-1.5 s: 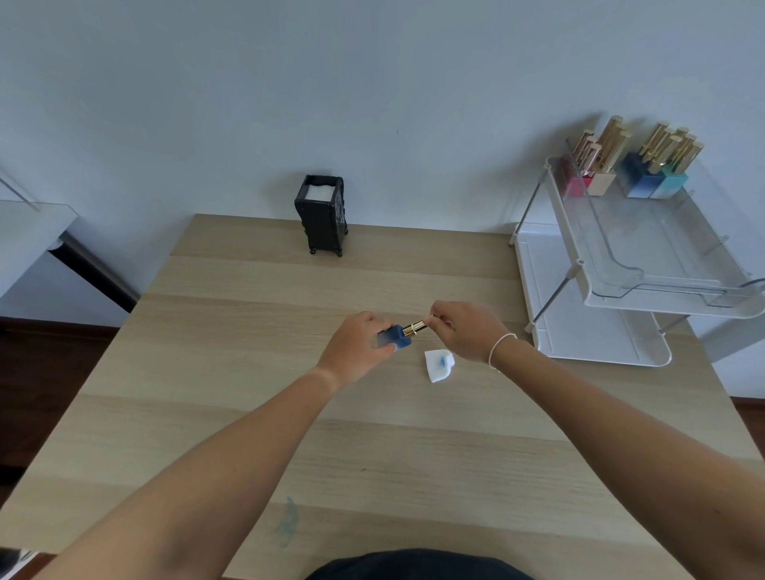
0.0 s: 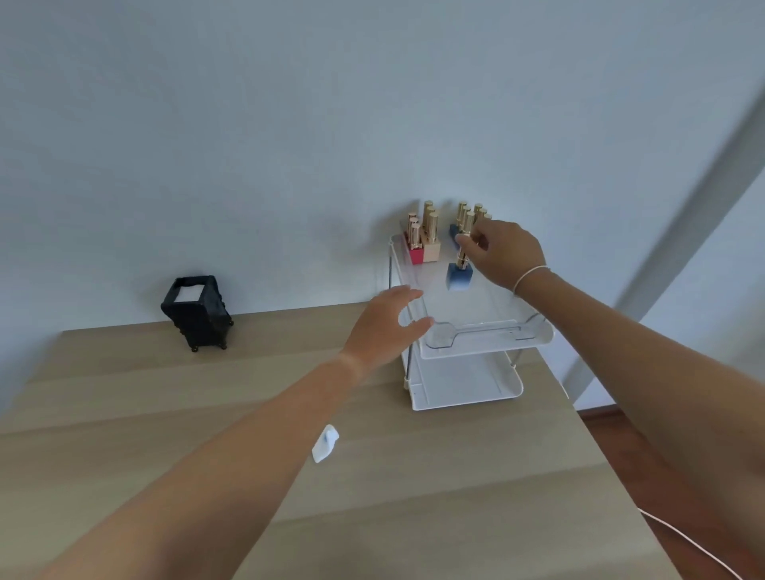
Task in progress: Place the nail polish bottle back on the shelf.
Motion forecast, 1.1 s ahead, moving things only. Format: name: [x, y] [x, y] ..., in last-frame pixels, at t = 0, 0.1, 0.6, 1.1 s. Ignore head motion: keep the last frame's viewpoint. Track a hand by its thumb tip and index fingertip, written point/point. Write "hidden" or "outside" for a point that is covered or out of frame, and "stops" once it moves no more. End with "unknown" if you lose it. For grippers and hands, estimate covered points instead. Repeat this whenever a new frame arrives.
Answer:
right hand: [462, 236]/[479, 252] [463, 237]/[479, 254] [456, 242]/[471, 254] [460, 235]/[473, 234]

